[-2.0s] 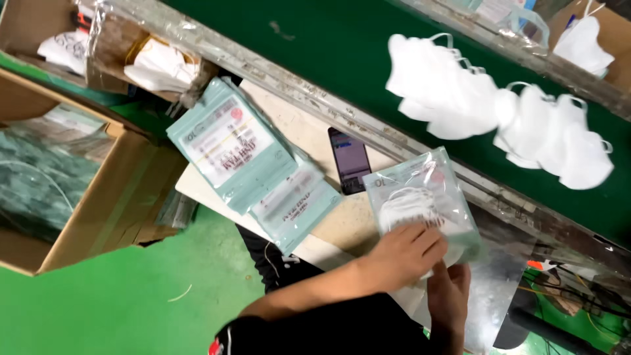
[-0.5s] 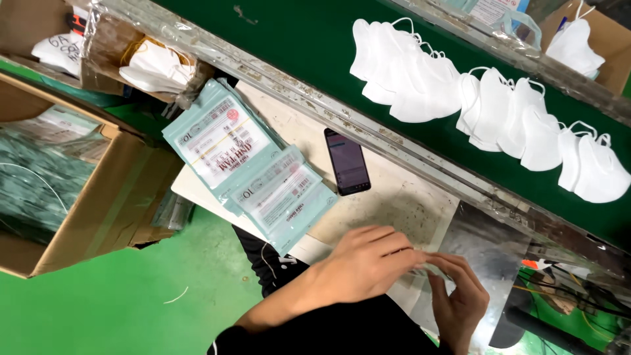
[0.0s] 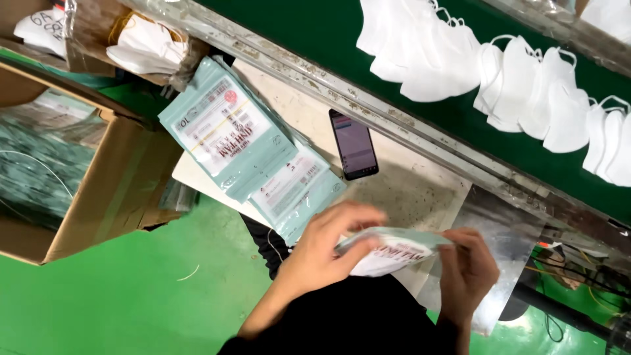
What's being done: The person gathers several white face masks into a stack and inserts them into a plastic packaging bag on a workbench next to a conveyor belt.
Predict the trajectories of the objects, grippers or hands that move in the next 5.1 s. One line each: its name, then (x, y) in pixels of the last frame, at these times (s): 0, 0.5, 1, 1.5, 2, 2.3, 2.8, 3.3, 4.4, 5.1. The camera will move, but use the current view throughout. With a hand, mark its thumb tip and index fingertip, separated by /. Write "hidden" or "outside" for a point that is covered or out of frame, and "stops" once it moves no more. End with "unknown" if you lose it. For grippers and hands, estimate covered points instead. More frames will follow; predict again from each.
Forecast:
teal plastic mask bag: (392, 251) outside stops
stack of white face masks: (418, 47) (416, 31) (451, 28) (435, 187) (399, 215) (393, 225) (381, 226) (413, 213) (406, 253) (397, 226)
teal plastic mask bag: hidden hidden hidden hidden hidden hidden hidden (305, 192) (343, 200) (357, 199)
left hand: (378, 238)/(382, 226) (346, 54)/(330, 26) (431, 35)/outside (395, 203)/(377, 151) (375, 224)/(373, 186) (380, 244)/(375, 192) (368, 238)/(363, 190) (321, 225)/(327, 206) (348, 245)/(356, 227) (390, 253)/(400, 232)
right hand: (445, 242)/(446, 236) (415, 79)/(449, 44) (443, 67)/(449, 45) (412, 203)/(474, 168) (383, 233)/(403, 190) (374, 238)/(389, 208) (383, 234)/(380, 216) (405, 213)/(413, 195) (393, 257)/(391, 238) (395, 235)/(395, 218)

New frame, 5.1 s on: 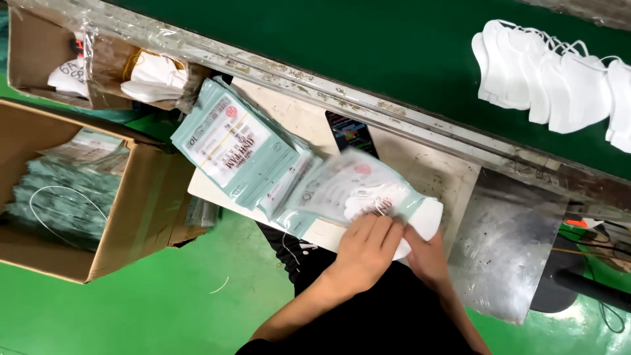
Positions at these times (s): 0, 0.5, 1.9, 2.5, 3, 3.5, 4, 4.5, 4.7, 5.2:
teal plastic mask bag: (357, 192) (388, 187) (437, 251) (408, 191) (262, 22) stops
stack of white face masks: (542, 79) (542, 79) (542, 79) (542, 79) (542, 79) (516, 36) (457, 136) (396, 225) (397, 220) (392, 218)
left hand: (392, 241)/(398, 218) (406, 260)/(413, 246) (408, 252)/(425, 236) (413, 185)/(406, 166) (478, 33)/outside (519, 44)/outside (452, 171)/(408, 94) (393, 244)/(376, 186) (390, 244)/(380, 190) (378, 247)/(376, 212)
right hand: (404, 226)/(403, 210) (417, 220)/(403, 206) (448, 257)/(445, 237) (494, 204)/(493, 200) (584, 101)/(628, 85) (497, 110)/(526, 78) (450, 172)/(489, 141) (399, 238)/(410, 205) (393, 234)/(404, 206) (394, 237)/(410, 205)

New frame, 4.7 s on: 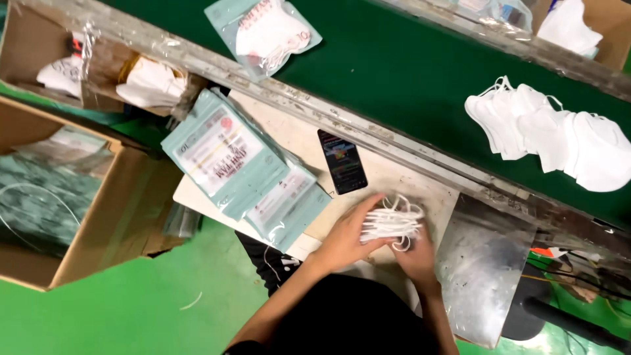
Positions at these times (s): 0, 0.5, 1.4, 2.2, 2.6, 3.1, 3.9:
stack of white face masks: (391, 223) (385, 222) (386, 229) (394, 247) (398, 263) (394, 245) hidden
teal plastic mask bag: hidden hidden (296, 197) (341, 219) (370, 210) (404, 251) outside
left hand: (386, 244)/(379, 191) (374, 246)/(373, 213) (289, 225)/(296, 203) (376, 252)/(377, 229) (398, 257)/(404, 243) (429, 314)/(433, 308) outside
right hand: (386, 237)/(399, 210) (388, 239)/(404, 210) (396, 235)/(397, 224) (391, 248)/(386, 246) (399, 261)/(405, 239) (404, 267)/(407, 252) (377, 338)/(383, 323)

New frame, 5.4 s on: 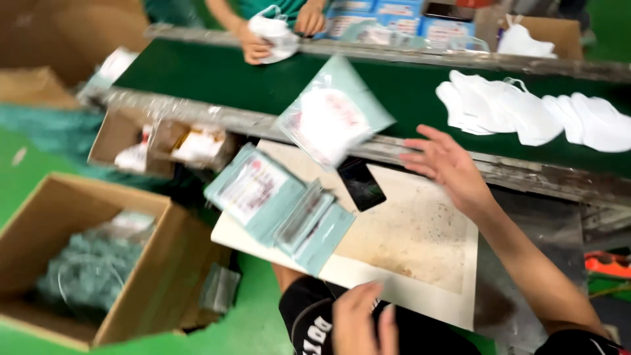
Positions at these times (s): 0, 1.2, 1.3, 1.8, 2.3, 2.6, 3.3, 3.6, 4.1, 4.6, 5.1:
stack of white face masks: (496, 106) (363, 233) (367, 235) (378, 250) (384, 246) (395, 266) (373, 239) (388, 242) (383, 246) (382, 242) (379, 254)
left hand: (388, 307)/(377, 287) (363, 257)/(354, 239) (368, 267)/(359, 242) (382, 267)/(376, 247) (386, 278)/(370, 244) (385, 281)/(375, 244) (382, 271)/(374, 256) (388, 274)/(367, 237) (383, 274)/(364, 233) (374, 272)/(364, 237) (387, 277)/(360, 237)
right hand: (436, 145)/(418, 132) (380, 264)/(380, 233) (391, 246)/(397, 213) (402, 251)/(405, 223) (400, 262)/(414, 221) (417, 288)/(419, 263) (399, 260)/(413, 222) (400, 278)/(399, 252) (402, 268)/(401, 221) (399, 258)/(396, 219) (395, 278)/(384, 243)

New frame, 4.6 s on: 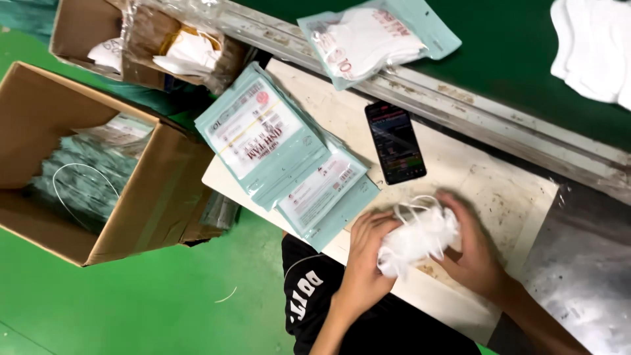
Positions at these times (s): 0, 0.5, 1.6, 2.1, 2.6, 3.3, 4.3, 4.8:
stack of white face masks: (418, 240) (412, 257) (452, 211) (428, 251) (433, 304) (371, 286) hidden hidden
teal plastic mask bag: hidden hidden (335, 194) (329, 200) (346, 265) (360, 269) (393, 303) (367, 309)
left hand: (397, 259)/(393, 217) (413, 270)/(387, 217) (343, 228)/(338, 200) (333, 235)/(338, 215) (392, 295)/(387, 277) (405, 305)/(407, 295) (381, 303)/(379, 295) (380, 328)/(383, 324)
right hand: (432, 243)/(440, 195) (420, 262)/(416, 221) (451, 226)/(458, 206) (437, 268)/(442, 243) (426, 300)/(428, 269) (400, 291)/(394, 273) (413, 307)/(403, 287) (412, 307)/(405, 296)

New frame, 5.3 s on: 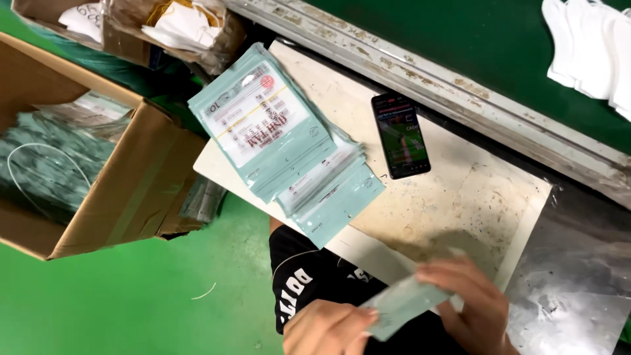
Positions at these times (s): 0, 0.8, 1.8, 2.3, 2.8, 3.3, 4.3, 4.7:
teal plastic mask bag: (406, 301) (490, 104) outside stops
left hand: (374, 322)/(365, 313) (415, 253)/(407, 220) (447, 244)/(449, 217) (443, 226)/(444, 206) unknown
right hand: (430, 285)/(424, 273) (518, 180)/(522, 155) (573, 57)/(594, 42) (606, 34)/outside (541, 63)/(558, 45) (593, 59)/(615, 39) (622, 74)/outside (604, 84)/outside

